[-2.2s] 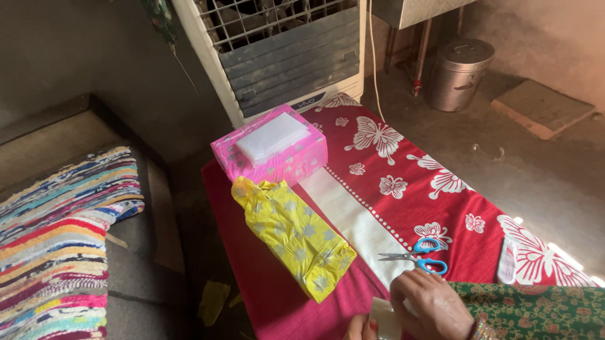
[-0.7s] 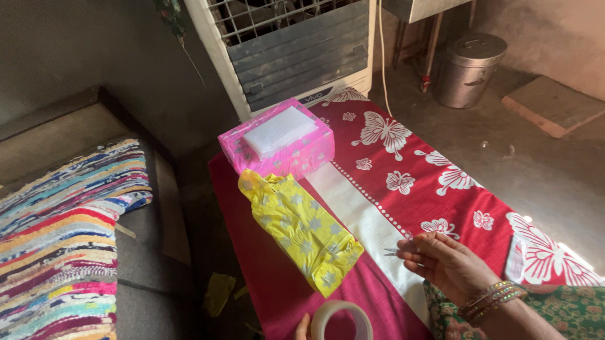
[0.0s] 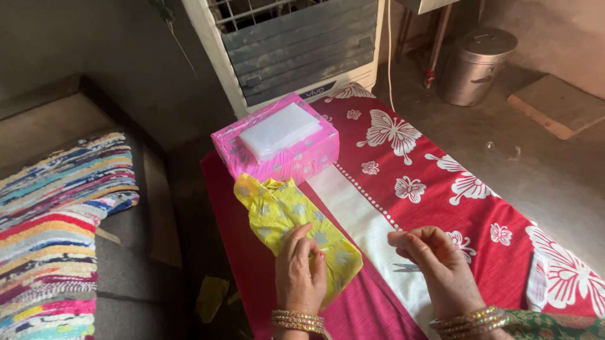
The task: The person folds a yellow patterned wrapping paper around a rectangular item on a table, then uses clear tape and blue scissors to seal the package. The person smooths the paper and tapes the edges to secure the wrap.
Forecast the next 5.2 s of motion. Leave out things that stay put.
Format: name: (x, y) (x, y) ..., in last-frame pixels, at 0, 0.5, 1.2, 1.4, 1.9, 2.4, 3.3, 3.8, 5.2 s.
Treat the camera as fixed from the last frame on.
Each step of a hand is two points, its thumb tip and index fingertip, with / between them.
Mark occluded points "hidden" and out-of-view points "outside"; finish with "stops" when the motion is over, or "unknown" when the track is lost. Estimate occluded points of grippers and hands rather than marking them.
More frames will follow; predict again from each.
strip of clear tape: (380, 240) (323, 233) (315, 235) (314, 236) (316, 235) (318, 230) hidden hidden hidden
left hand: (320, 250)/(315, 252) (314, 251)/(308, 249) (312, 253)/(305, 253) (311, 254)/(305, 252) (312, 257)/(322, 243) (311, 259)/(320, 231) (315, 252)/(315, 217) (314, 252)/(311, 213) (310, 251)/(311, 212)
right hand: (415, 240)/(406, 240) (346, 252)/(345, 244) (346, 256)/(335, 243) (347, 255)/(334, 245) (349, 252)/(329, 248) (350, 246)/(332, 244) (387, 227)/(343, 214) (380, 261)/(341, 238) (383, 256)/(338, 233)

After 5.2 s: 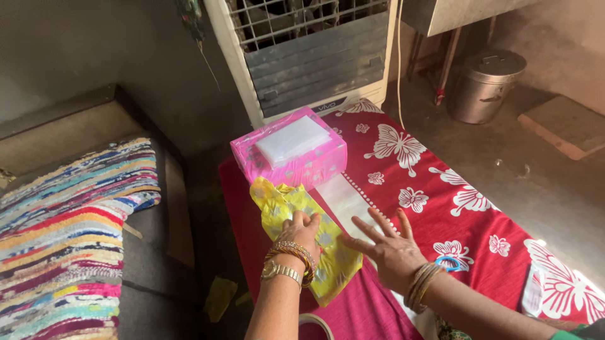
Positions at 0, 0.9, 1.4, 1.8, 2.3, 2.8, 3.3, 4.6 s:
roll of clear tape: (311, 331) (307, 331) outside outside (368, 328) (387, 277) (396, 247) (397, 244)
left hand: (315, 249)/(317, 213) (296, 323)/(280, 307) (331, 333)/(321, 316) outside/(309, 321) (352, 333)/(358, 327) (381, 307)/(379, 292) (388, 267)/(391, 254) (397, 275)/(393, 261)
right hand: (384, 256)/(342, 234) (418, 280)/(403, 268) outside/(368, 333) outside outside/(372, 332) (416, 296)/(393, 274) (419, 273)/(402, 255) (427, 251)/(410, 241)

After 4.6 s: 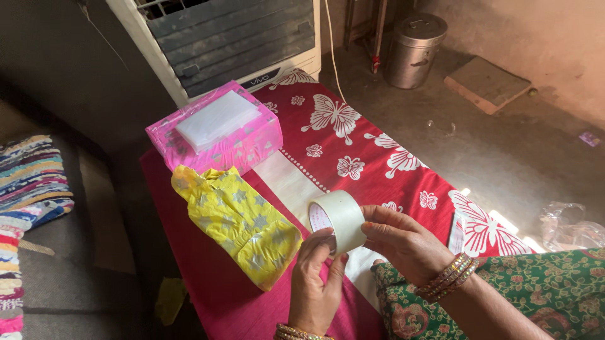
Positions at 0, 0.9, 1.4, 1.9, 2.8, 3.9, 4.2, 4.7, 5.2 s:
roll of clear tape: (337, 222) (342, 238) (374, 208) (382, 203) (397, 201) (390, 200) (393, 195) (393, 201) (408, 191)
left hand: (343, 253)/(338, 239) (341, 245)/(329, 233) (383, 218)/(358, 204) (382, 209)/(367, 196) (382, 208)/(379, 188) (378, 216)/(371, 187) (383, 206)/(360, 186) (384, 214)/(361, 189) (374, 214)/(362, 211)
right hand: (371, 225)/(356, 216) (378, 227)/(354, 231) (399, 217)/(368, 198) (405, 212)/(375, 198) (423, 193)/(393, 195) (424, 197)/(390, 193) (431, 192)/(398, 185) (422, 201)/(396, 201) (435, 196)/(400, 187)

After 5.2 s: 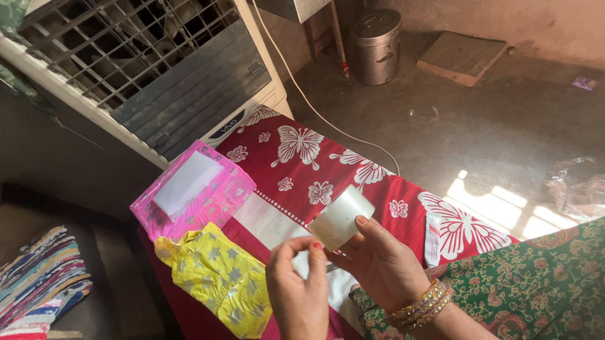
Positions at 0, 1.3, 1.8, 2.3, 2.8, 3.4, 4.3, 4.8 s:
roll of clear tape: (340, 218) (338, 208) (342, 203) (336, 209) (331, 214) (339, 218) (328, 235) (317, 271)
left hand: (318, 245)/(311, 244) (316, 244)/(321, 240) (323, 238)/(323, 238) (321, 243)/(320, 244) (320, 243)/(322, 245) (303, 266)/(308, 265) (304, 272)/(313, 276) (292, 269)/(302, 272)
right hand: (363, 218)/(334, 216) (360, 217)/(333, 208) (351, 233)/(334, 208) (356, 228)/(332, 213) (366, 210)/(341, 218) (369, 201)/(350, 204) (344, 251)/(326, 216) (315, 286)/(317, 257)

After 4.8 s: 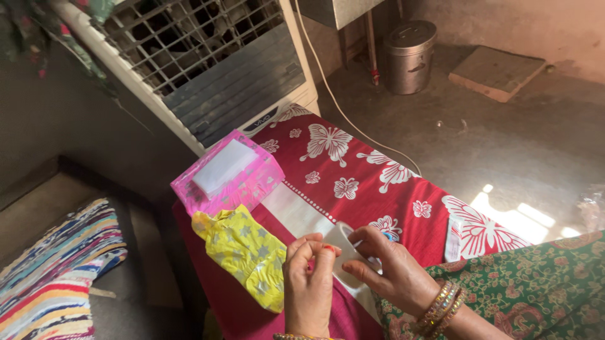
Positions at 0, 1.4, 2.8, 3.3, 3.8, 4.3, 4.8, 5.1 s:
roll of clear tape: (350, 254) (347, 263) (343, 256) (302, 230) (322, 236) (315, 236) (296, 224) (296, 226)
left hand: (327, 249)/(335, 253) (319, 242)/(310, 246) (296, 254)/(293, 257) (275, 264)/(277, 265) (263, 260)/(264, 264) (242, 272)/(243, 274) (244, 285)/(245, 290) (246, 285)/(248, 292)
right hand: (347, 267)/(350, 242) (347, 283)/(342, 257) (343, 276)/(335, 252) (302, 242)/(300, 230) (330, 245)/(324, 231) (326, 245)/(309, 219) (291, 242)/(291, 223) (291, 235)/(293, 225)

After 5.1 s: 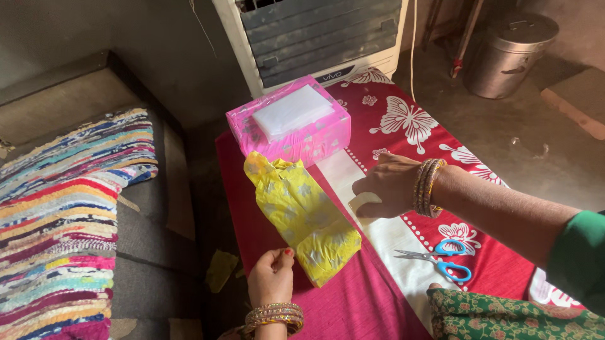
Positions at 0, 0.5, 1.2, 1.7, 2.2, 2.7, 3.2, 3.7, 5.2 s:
roll of clear tape: (367, 205) (364, 208) (366, 219) (364, 211) stops
blue-handled scissors: (435, 259) (435, 259) (435, 259) (435, 259) (432, 259) (432, 255) (437, 260) (435, 269) (379, 249)
left hand: (290, 250)/(287, 257) (290, 252)/(285, 260) (296, 256)/(295, 265) (294, 256)/(293, 269) (281, 255)/(280, 270) (280, 258)/(272, 267) (290, 245)/(341, 216) (324, 240)/(337, 205) (339, 208)/(352, 203)
right hand: (362, 214)/(364, 203) (362, 221)/(365, 206) (358, 222)/(356, 210) (376, 203)/(373, 187) (461, 285)/(453, 260) (450, 279)/(452, 255) (452, 278)/(447, 242) (440, 281)/(436, 273) (392, 256)/(388, 268)

